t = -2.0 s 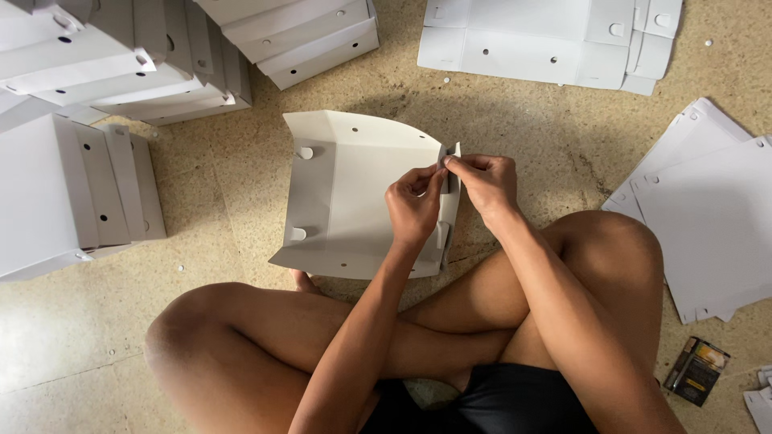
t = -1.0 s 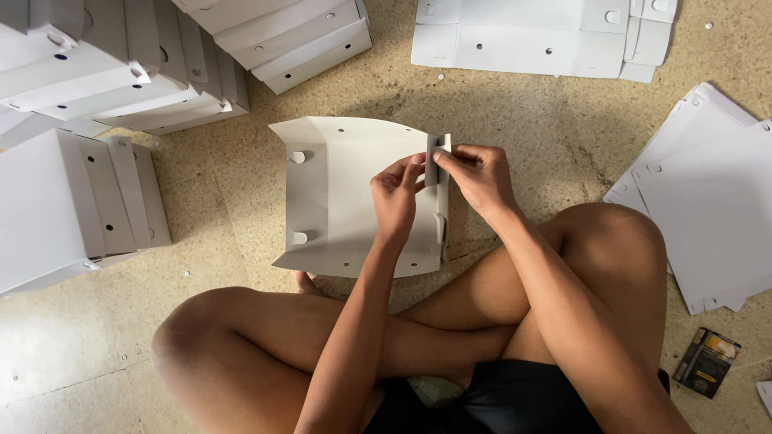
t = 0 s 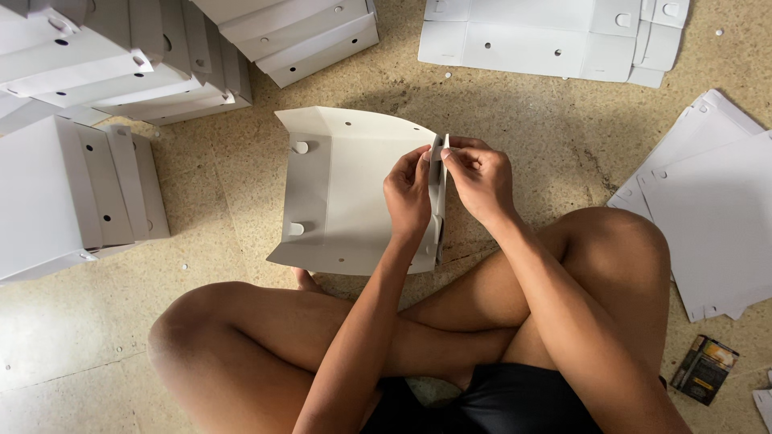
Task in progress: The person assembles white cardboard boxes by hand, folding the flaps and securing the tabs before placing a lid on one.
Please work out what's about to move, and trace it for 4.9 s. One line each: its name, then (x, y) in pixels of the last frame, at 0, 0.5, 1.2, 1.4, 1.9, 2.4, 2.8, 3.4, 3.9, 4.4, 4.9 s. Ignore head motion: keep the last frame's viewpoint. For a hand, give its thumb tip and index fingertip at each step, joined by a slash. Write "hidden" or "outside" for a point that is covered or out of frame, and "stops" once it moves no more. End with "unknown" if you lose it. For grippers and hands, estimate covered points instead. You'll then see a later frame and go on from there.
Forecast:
white cardboard box base: (358, 193) (359, 193) (401, 150) (390, 168) (354, 192) (357, 186) (351, 182) (343, 181) (341, 182) (339, 179) (332, 181)
left hand: (425, 155)/(428, 147) (430, 155)/(435, 155) (423, 247)/(438, 231) (378, 281)/(383, 266) (432, 224)/(450, 206) (434, 253)/(450, 243) (423, 219)/(425, 216) (414, 201)/(405, 190) (417, 213)/(408, 206) (413, 213)/(405, 206) (404, 214)/(404, 204)
right hand: (444, 154)/(441, 159) (436, 161)/(429, 161) (458, 143)/(483, 126) (474, 145)/(480, 152) (454, 138)/(461, 163) (443, 184)/(443, 176) (438, 182)/(441, 182) (430, 203)/(428, 195) (418, 209)/(416, 192) (413, 209)/(416, 193) (410, 211)/(411, 193)

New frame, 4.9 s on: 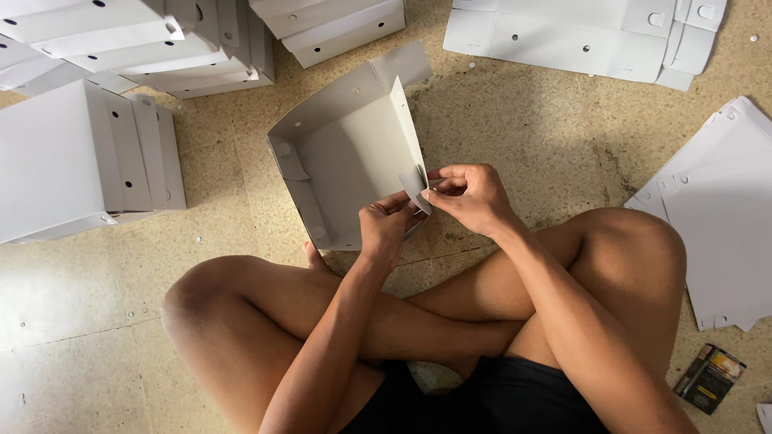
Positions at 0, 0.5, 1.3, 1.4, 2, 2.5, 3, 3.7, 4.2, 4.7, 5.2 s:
white cardboard box base: (350, 162) (354, 161) (347, 162) (341, 163) (341, 167) (354, 164) (350, 177) (401, 200) (413, 186) (418, 191) (411, 190)
left hand: (418, 201)/(419, 190) (418, 195)/(417, 186) (423, 195)/(419, 186) (423, 193)/(418, 182) (413, 185)/(417, 176) (420, 195)/(425, 176) (423, 194)/(427, 188) (435, 117)/(457, 91) (449, 99)/(462, 97) (473, 80)/(467, 105) (416, 92)/(387, 86)
right hand: (426, 196)/(427, 179) (422, 202)/(426, 177) (430, 193)/(426, 180) (430, 195)/(418, 178) (425, 203)/(414, 178) (420, 190)/(438, 152) (433, 191)/(430, 197) (455, 166)/(471, 149) (482, 141)/(474, 150) (483, 137)/(473, 146) (482, 131)/(474, 143)

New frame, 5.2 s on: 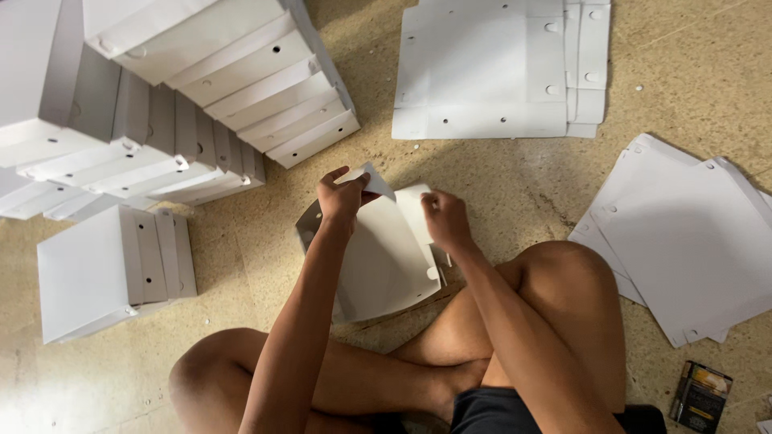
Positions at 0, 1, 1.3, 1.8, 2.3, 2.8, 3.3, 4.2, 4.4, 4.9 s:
white cardboard box base: (375, 251) (355, 262) (360, 263) (360, 266) (355, 269) (348, 259) (359, 259) (367, 265) (369, 267) (374, 276)
left hand: (364, 175)/(345, 172) (391, 226)/(390, 209) (391, 222)/(400, 215) (393, 220)/(393, 215) (387, 216)/(388, 212) (379, 215)/(385, 208) (386, 218)/(392, 208) (389, 221)/(396, 223) (395, 218)/(402, 222) (402, 219)/(407, 224)
right hand: (425, 196)/(423, 205) (396, 208)/(399, 214) (402, 208)/(406, 215) (402, 216)/(405, 217) (391, 216)/(398, 219) (394, 211)/(394, 212) (387, 213)/(391, 209) (383, 224)/(388, 216) (400, 219)/(405, 209) (389, 217)/(407, 201)

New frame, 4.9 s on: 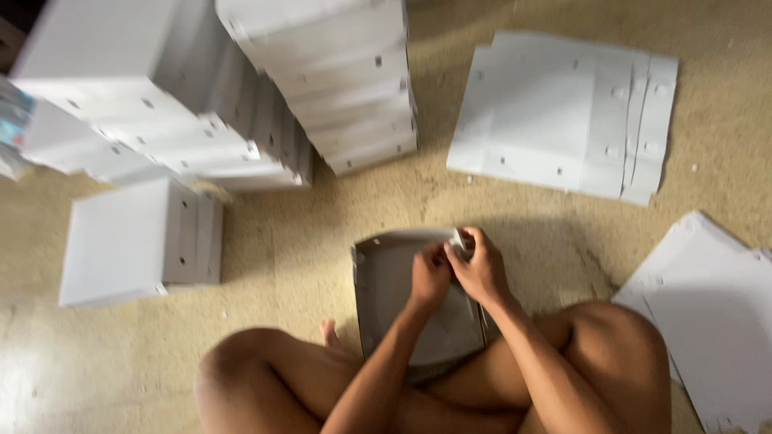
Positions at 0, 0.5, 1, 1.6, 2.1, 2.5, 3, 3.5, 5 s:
white cardboard box base: (416, 301) (420, 282) (417, 286) (405, 286) (409, 265) (402, 257) (324, 250) (314, 242) (284, 259)
white cardboard box lid: (718, 344) (718, 344) (718, 344) (718, 344) (718, 344) (718, 344) (766, 350) outside (421, 239)
left hand: (452, 249)/(455, 254) (378, 251)/(349, 210) (363, 248)/(373, 236) (374, 270)/(337, 247) (374, 330)/(353, 277) (411, 323)/(429, 304) (368, 298)/(362, 292) (342, 305)/(327, 269) (399, 288)/(379, 264)
right hand: (446, 245)/(463, 232) (473, 239)/(457, 220) (463, 235)/(453, 231) (441, 249)/(487, 226) (466, 318)/(470, 282) (462, 316)/(466, 270) (656, 331)/(704, 312) (655, 339)/(686, 315) (462, 283)/(463, 266)

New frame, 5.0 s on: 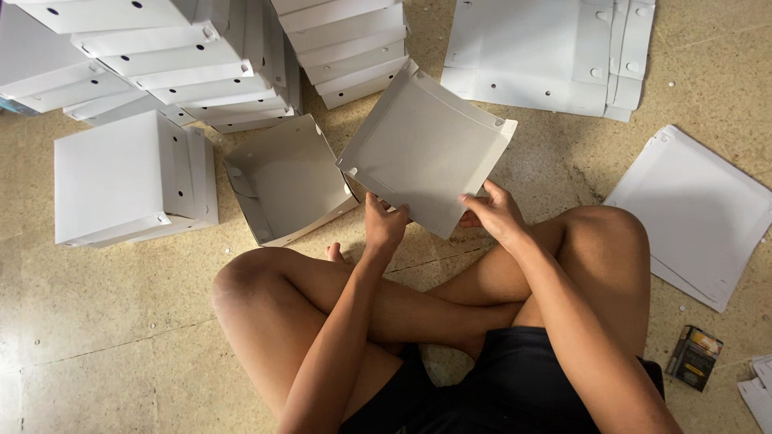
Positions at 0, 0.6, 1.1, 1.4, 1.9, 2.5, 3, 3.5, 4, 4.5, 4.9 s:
white cardboard box lid: (425, 151) (450, 158) (478, 138) (455, 154) (426, 165) (424, 156) (424, 139) (436, 138) (441, 122) (450, 116) (450, 119)
left hand: (403, 205)/(382, 187) (452, 237)/(447, 205) (440, 218)/(449, 210) (467, 222)/(473, 215) (475, 203)/(456, 187) (469, 188)/(469, 187) (464, 189)/(468, 191) (461, 177)/(464, 176) stops
right hand: (462, 197)/(463, 183) (473, 189)/(475, 185) (481, 188)/(481, 196) (493, 176)/(496, 181) (488, 202)/(473, 181) (475, 194)/(469, 175) (477, 192)/(469, 178) (473, 188)/(475, 189) (470, 174)/(471, 172) stops

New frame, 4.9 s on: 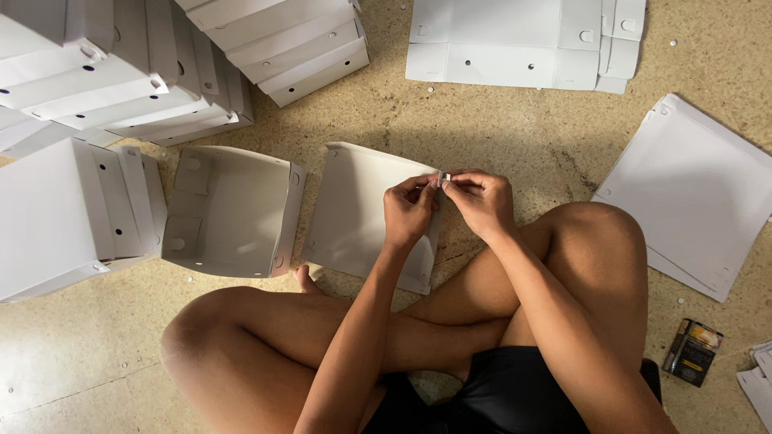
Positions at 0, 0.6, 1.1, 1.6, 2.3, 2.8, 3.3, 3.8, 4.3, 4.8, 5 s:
white cardboard box lid: (372, 216) (375, 214) (378, 213) (375, 213) (381, 216) (378, 218) (377, 221) (373, 221) (365, 217) (392, 164) (386, 169)
left hand: (436, 183)/(440, 178) (444, 180)/(442, 180) (440, 183)/(440, 179) (436, 181)/(440, 178) (444, 184)/(445, 182) (433, 180)/(440, 180) (439, 181)/(438, 181) (437, 178)/(435, 177) (434, 183)/(439, 175) (406, 257)/(415, 224) (420, 261)/(424, 230)
right hand: (442, 187)/(447, 180) (447, 179)/(452, 178) (445, 179)/(448, 177) (447, 179)/(448, 177) (445, 180)/(452, 178) (447, 180)/(451, 178) (446, 184)/(450, 180) (439, 189)/(436, 180) (446, 184)/(458, 160) (410, 224)/(438, 210) (427, 228)/(434, 212)

